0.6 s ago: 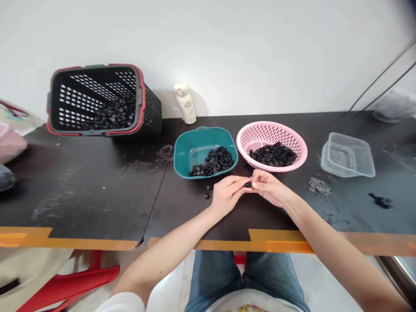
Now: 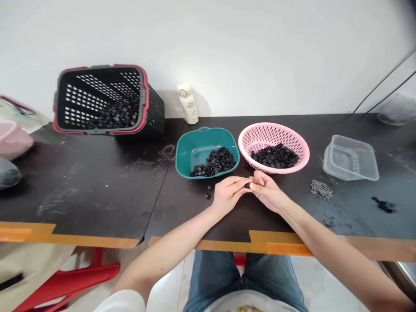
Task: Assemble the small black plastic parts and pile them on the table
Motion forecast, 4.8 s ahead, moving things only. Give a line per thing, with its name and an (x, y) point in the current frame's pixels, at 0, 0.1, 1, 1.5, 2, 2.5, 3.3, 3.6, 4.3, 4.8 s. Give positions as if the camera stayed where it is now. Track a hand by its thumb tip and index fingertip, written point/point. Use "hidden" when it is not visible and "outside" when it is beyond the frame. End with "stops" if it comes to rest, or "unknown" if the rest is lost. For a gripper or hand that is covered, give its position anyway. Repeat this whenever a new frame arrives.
small black plastic assembly: (248, 185) (247, 187) (224, 192) (214, 194) stops
small round black plastic part: hidden hidden hidden hidden (210, 150) hidden hidden hidden (249, 189) (245, 187)
left hand: (249, 191)/(252, 183) (248, 190)/(252, 182) (219, 200)/(218, 193) (213, 160)/(209, 157) (213, 156)/(212, 151) (257, 197)/(256, 194) (257, 199)/(257, 197) (257, 200)/(257, 197) (253, 194)/(252, 188) (252, 191)/(244, 188)
right hand: (252, 187)/(263, 187) (251, 186)/(263, 187) (243, 190)/(242, 188) (242, 192)/(240, 192) (245, 186)/(242, 186) (318, 185)/(317, 182) (311, 192)/(310, 192) (310, 191)/(310, 192) (261, 179)/(257, 178) (250, 183)/(250, 181)

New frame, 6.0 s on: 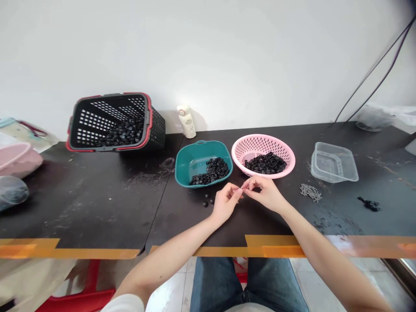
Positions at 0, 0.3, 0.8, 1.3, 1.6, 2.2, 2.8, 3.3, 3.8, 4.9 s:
small round black plastic part: (240, 190) (243, 188) (242, 189) (233, 185) (232, 184) (240, 188) (236, 185) stops
thin metal pin: (243, 188) (244, 187) (243, 188) (236, 185) (234, 183) hidden hidden hidden hidden hidden
small black plastic housing: hidden hidden hidden (245, 166) (239, 180) (241, 184) (239, 182) stops
left hand: (241, 190)/(240, 194) (242, 189)/(243, 189) (242, 191)/(243, 188) (235, 190)/(234, 184) (233, 190)/(232, 184) (241, 194)/(241, 188) (238, 190)/(236, 186) stops
right hand: (245, 191)/(253, 192) (248, 185)/(251, 181) (241, 164)/(241, 162) (249, 161)/(245, 161) (240, 175)/(241, 179) (241, 177)/(245, 185) (244, 175)/(239, 179) (241, 178)/(239, 180) (240, 179)/(241, 182) (239, 180)/(241, 185)

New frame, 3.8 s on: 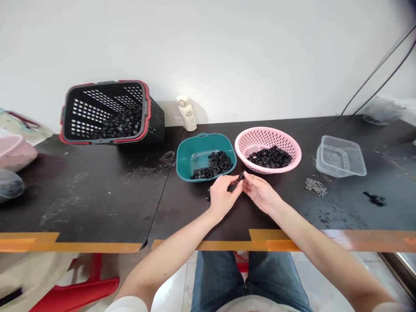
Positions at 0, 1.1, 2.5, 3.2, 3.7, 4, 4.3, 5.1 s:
small black plastic housing: (242, 176) (242, 177) (241, 181) stops
right hand: (245, 173)/(245, 176) (244, 173)/(246, 179) (245, 181)/(244, 178) (244, 183)/(240, 180) stops

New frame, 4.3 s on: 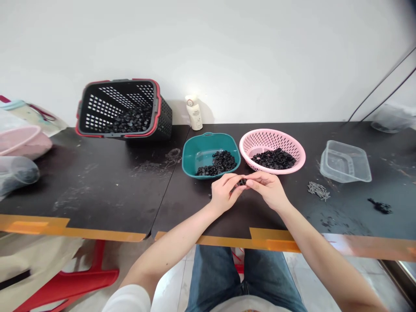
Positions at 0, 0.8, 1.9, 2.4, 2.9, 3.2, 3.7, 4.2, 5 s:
left hand: (243, 187)/(243, 177) (243, 185)/(245, 178) (244, 182)/(247, 173) (231, 197)/(231, 194) (204, 165)/(203, 161) (207, 166)/(204, 163) (231, 157)/(231, 158) (261, 196)/(256, 200) (261, 200)/(258, 198)
right hand: (247, 184)/(245, 177) (248, 182)/(250, 182) (250, 179)/(254, 177) (240, 185)/(242, 185) (238, 187)/(239, 187) (238, 187)/(240, 188) (253, 185)/(252, 186) (312, 189)/(312, 188) (311, 186)/(310, 189)

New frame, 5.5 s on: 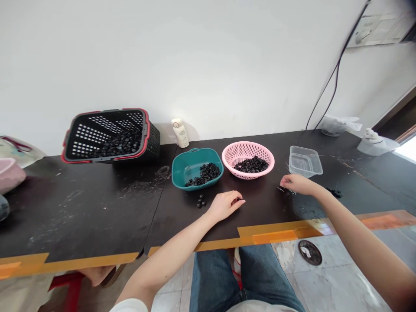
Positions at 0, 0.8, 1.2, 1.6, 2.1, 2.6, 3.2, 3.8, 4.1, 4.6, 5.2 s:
left hand: (244, 202)/(242, 201) (231, 193)/(230, 190) stops
right hand: (282, 185)/(283, 187) (232, 184)/(231, 181) (234, 187)/(238, 183) (235, 187)/(240, 184) stops

